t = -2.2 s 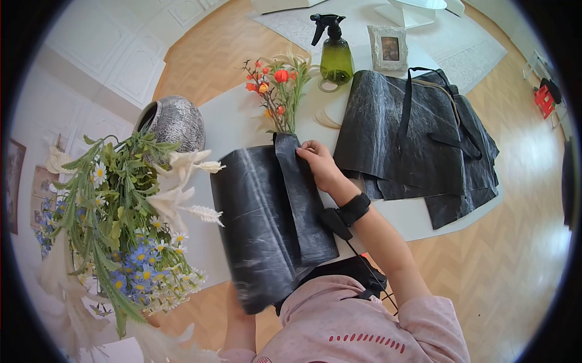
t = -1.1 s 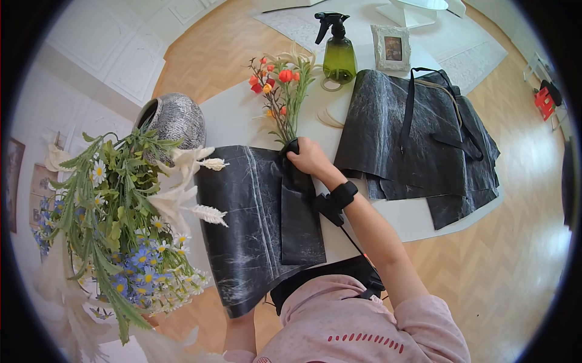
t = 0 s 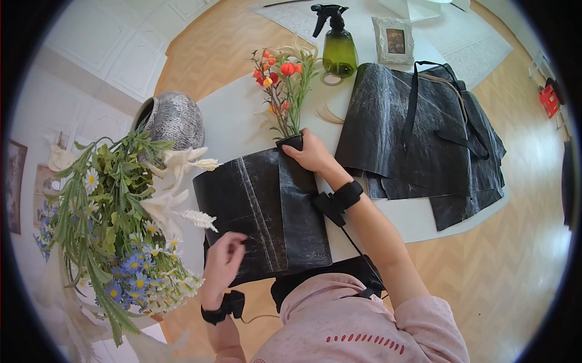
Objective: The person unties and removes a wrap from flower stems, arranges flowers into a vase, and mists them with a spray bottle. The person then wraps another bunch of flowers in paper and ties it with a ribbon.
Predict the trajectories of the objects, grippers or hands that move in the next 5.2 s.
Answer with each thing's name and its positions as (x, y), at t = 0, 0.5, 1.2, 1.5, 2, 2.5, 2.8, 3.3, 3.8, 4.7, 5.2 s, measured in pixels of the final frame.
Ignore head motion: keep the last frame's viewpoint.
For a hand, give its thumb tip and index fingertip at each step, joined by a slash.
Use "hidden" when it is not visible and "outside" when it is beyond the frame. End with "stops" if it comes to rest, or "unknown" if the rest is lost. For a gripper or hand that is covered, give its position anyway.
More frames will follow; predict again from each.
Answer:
black marbled wrapping paper sheet: (266, 212) (272, 218) (274, 214) (276, 212) (279, 211) (281, 207) (281, 208) (280, 209) (280, 210) (255, 206) (289, 218)
left hand: (239, 246)/(238, 235) (286, 146)/(284, 151) (291, 148)/(296, 147) (292, 151)/(297, 154) (294, 154)/(288, 150) (292, 147)/(299, 158) (295, 152)/(297, 168) (285, 155)/(287, 162) (291, 154)/(296, 154) (296, 153)/(299, 161) (299, 188)/(280, 166)
right hand: (283, 147)/(300, 138) (287, 153)/(294, 147) (288, 137)/(287, 146) (287, 142)/(289, 147) (289, 141)/(290, 145) (291, 138)/(297, 123) (290, 141)/(290, 133) (293, 138)/(297, 130) (289, 138)/(304, 129) (289, 143)/(297, 143) (291, 145)/(299, 140)

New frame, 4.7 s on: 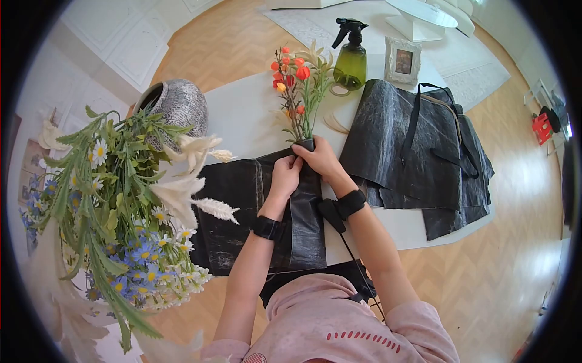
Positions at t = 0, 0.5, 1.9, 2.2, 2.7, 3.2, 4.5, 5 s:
black marbled wrapping paper sheet: (255, 205) (290, 219) (267, 200) stops
left hand: (300, 156)/(302, 165) (304, 190)/(286, 167) (307, 222)/(304, 213) stops

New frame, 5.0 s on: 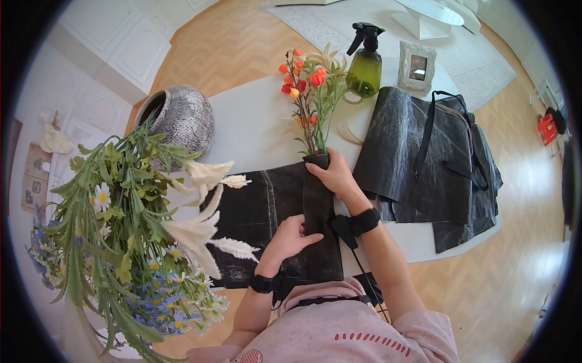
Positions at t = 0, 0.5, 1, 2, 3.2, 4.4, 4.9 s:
left hand: (319, 236)/(313, 228) (320, 237)/(314, 230) (336, 218)/(315, 218) (299, 215)/(306, 221) stops

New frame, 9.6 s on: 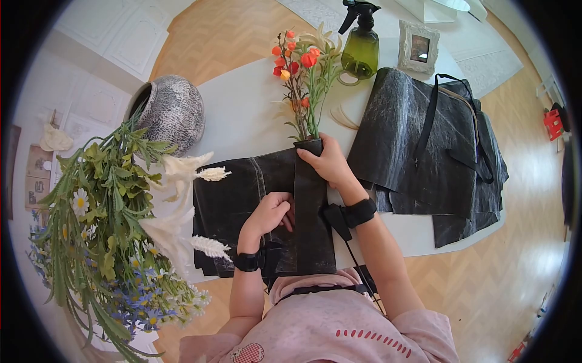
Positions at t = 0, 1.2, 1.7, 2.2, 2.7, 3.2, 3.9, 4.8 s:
bunch of orange and red flowers: (305, 84) (302, 86) (300, 85) (288, 79) (290, 81) (287, 84) (280, 84) (280, 86)
black marbled wrapping paper sheet: (258, 200) (300, 212) (269, 207) (266, 200) (301, 206) (296, 208) (293, 215) (261, 198)
left hand: (287, 205)/(296, 212) (286, 196)/(283, 194) (319, 204)/(302, 190) (311, 195)/(277, 159) (299, 179)/(307, 181) (293, 179)/(301, 174) (286, 179)/(296, 176) (314, 206)/(292, 199)
right hand: (301, 151)/(306, 143) (300, 151)/(305, 144) (298, 152)/(305, 135) (297, 155)/(306, 121) (295, 149)/(304, 127) (302, 140)/(309, 125) (285, 179)/(309, 170) (287, 166)/(288, 159)

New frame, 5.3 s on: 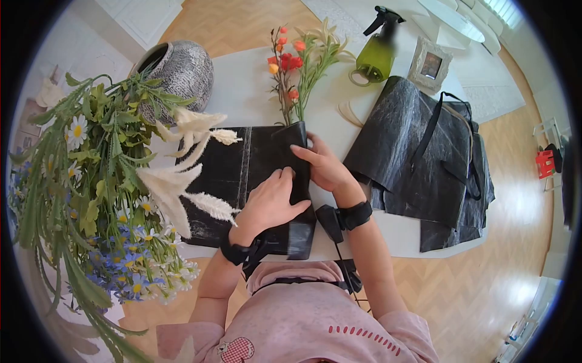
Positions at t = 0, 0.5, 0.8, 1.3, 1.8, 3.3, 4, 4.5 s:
black marbled wrapping paper sheet: (255, 180) (274, 188) (274, 188) (256, 178) (256, 173) (271, 211) (281, 214) (272, 226)
left hand: (304, 199)/(291, 175) (278, 207)/(266, 179) (267, 194)/(261, 182) (300, 202)/(280, 188) (292, 192)/(282, 179) (286, 184)/(285, 174) (286, 202)/(283, 188) (287, 207)/(284, 196)
right hand: (295, 145)/(292, 137) (291, 150)/(299, 135) (290, 149)/(298, 136) (286, 151)/(287, 141) (283, 147)/(291, 129) (281, 159)/(281, 149) stops

